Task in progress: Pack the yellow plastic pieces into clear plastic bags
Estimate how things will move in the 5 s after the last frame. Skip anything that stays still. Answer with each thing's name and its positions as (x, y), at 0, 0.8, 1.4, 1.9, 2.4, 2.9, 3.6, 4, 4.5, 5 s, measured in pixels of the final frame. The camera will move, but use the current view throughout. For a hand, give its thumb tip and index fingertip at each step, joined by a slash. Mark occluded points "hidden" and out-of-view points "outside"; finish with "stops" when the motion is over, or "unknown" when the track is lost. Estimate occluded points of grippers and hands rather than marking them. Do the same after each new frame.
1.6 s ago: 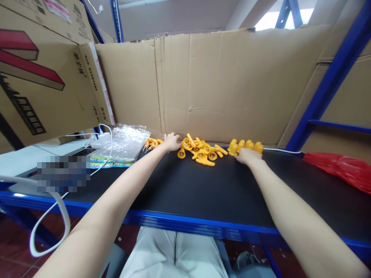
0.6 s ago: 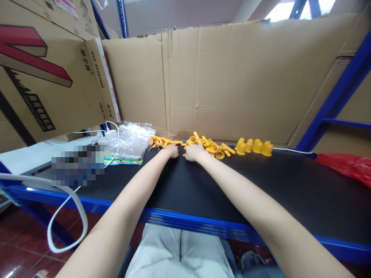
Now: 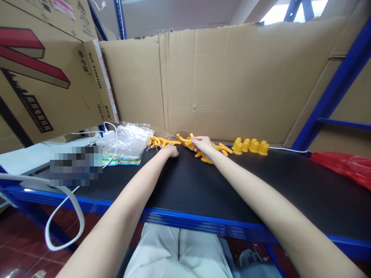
yellow corkscrew T-handle: (181, 138) (184, 132) (183, 149) (182, 146) (183, 153) (179, 149) (174, 144) (173, 133) (171, 138) hidden
yellow bell-shaped corkscrew body: (191, 141) (198, 149) (200, 147) (198, 147) (200, 141) (253, 141) (254, 148) (251, 150) stops
left hand: (176, 153)/(178, 148) (183, 140)/(190, 130) (191, 154)/(190, 155) (184, 150)/(186, 145) (190, 154)/(186, 156) (183, 149)/(184, 149) (178, 142)/(178, 141) (177, 142)/(177, 137) (175, 146)/(176, 142) (175, 142)/(176, 139)
right hand: (191, 141)/(189, 140) (196, 145)/(197, 152) (204, 146)/(201, 146) (199, 150)/(199, 148) (204, 143)/(200, 142) (247, 140)/(252, 140) (247, 153)/(249, 152) stops

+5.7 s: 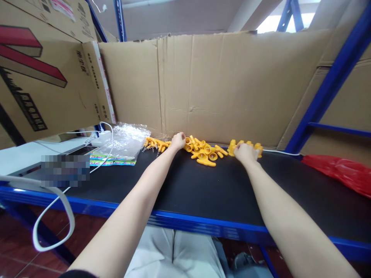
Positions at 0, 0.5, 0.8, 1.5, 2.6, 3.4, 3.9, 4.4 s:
yellow corkscrew T-handle: hidden (182, 132) (192, 128) (181, 131) (181, 151) (169, 137) (166, 130) (166, 142)
yellow bell-shaped corkscrew body: (187, 141) (189, 128) (202, 137) (196, 142) (210, 135) (257, 149) (257, 149) (254, 150)
left hand: (185, 140)/(186, 139) (186, 128)/(186, 126) (198, 137)/(198, 134) (182, 138)/(187, 130) (185, 148)/(186, 150) (173, 141)/(174, 137) (172, 141)/(171, 133) (170, 151)/(170, 143)
right hand: (237, 147)/(237, 149) (229, 140)/(228, 143) (205, 129)/(200, 139) (192, 139)/(195, 144) (213, 137)/(208, 135) (249, 155)/(253, 151) (250, 153)/(249, 153) (248, 152)/(246, 151)

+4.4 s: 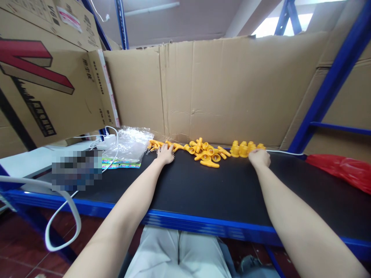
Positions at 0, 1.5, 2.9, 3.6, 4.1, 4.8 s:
yellow corkscrew T-handle: hidden (183, 148) (189, 155) (184, 153) (177, 141) (170, 138)
yellow bell-shaped corkscrew body: hidden (191, 146) (201, 146) (206, 142) (255, 147) (246, 150)
left hand: (173, 154)/(173, 146) (183, 149)/(184, 141) (194, 155)/(193, 158) (189, 150)/(189, 156) (180, 141)/(178, 141) (176, 146)/(175, 141)
right hand: (251, 153)/(249, 152) (189, 141)/(188, 140) (206, 142)/(199, 143) (209, 142)/(203, 144) (250, 146)/(254, 147) (239, 147)/(246, 142)

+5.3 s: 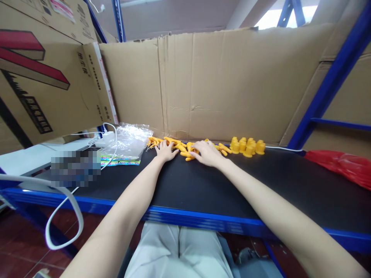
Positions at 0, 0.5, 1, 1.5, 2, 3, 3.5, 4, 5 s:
yellow corkscrew T-handle: hidden (188, 156) (190, 143) (185, 142) (186, 143) (166, 136) (167, 138) (168, 140) hidden
yellow bell-shaped corkscrew body: hidden hidden (190, 131) (195, 131) (199, 145) (256, 147) (259, 146) (257, 149) (259, 152)
left hand: (179, 150)/(174, 144) (179, 150)/(174, 144) (191, 135)/(197, 142) (185, 141)/(186, 142) (190, 145)/(190, 146) (171, 138)/(171, 137) (173, 144)/(172, 140) (175, 147)/(172, 144) (190, 136)/(190, 132)
right hand: (191, 153)/(192, 150) (189, 157)/(186, 155) (199, 143)/(191, 134) (198, 144)/(192, 135) (203, 146)/(200, 144) (253, 150)/(259, 147) (253, 150)/(259, 149) (254, 145)/(264, 140) (200, 145)/(199, 139)

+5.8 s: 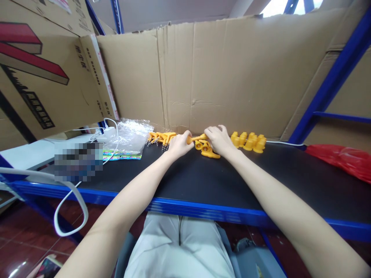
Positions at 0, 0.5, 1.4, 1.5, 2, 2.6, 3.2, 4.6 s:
yellow corkscrew T-handle: (188, 139) (185, 141) (184, 140) (176, 137) (169, 130) (171, 133) (171, 133) hidden
yellow bell-shaped corkscrew body: (202, 137) (200, 139) (244, 130) (244, 133) (241, 143) stops
left hand: (192, 143)/(191, 137) (189, 144)/(187, 141) (187, 141)/(189, 140) (182, 137)/(182, 135) (176, 141)/(173, 131) (174, 143)/(174, 136) (185, 147)/(186, 141) (193, 142)/(191, 138)
right hand: (210, 137)/(205, 137) (205, 140)/(200, 138) (240, 132)/(245, 130) unknown

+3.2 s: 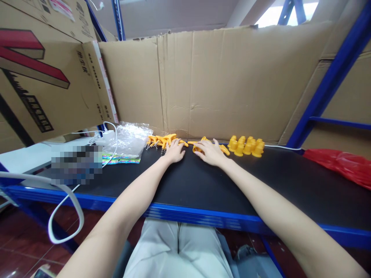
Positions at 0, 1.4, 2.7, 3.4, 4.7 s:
yellow corkscrew T-handle: hidden (186, 140) (168, 134) stops
yellow bell-shaped corkscrew body: (198, 149) (200, 145) (249, 150) stops
yellow plastic corkscrew: hidden hidden (213, 147) (210, 145) (209, 137)
left hand: (185, 151)/(185, 145) (192, 146)/(190, 142) (178, 140)/(174, 134) (177, 149)/(174, 137) (180, 148)/(185, 143)
right hand: (197, 152)/(194, 146) (202, 146)/(201, 143) (240, 140)/(241, 139) (213, 148)/(209, 142) (210, 141)/(207, 136)

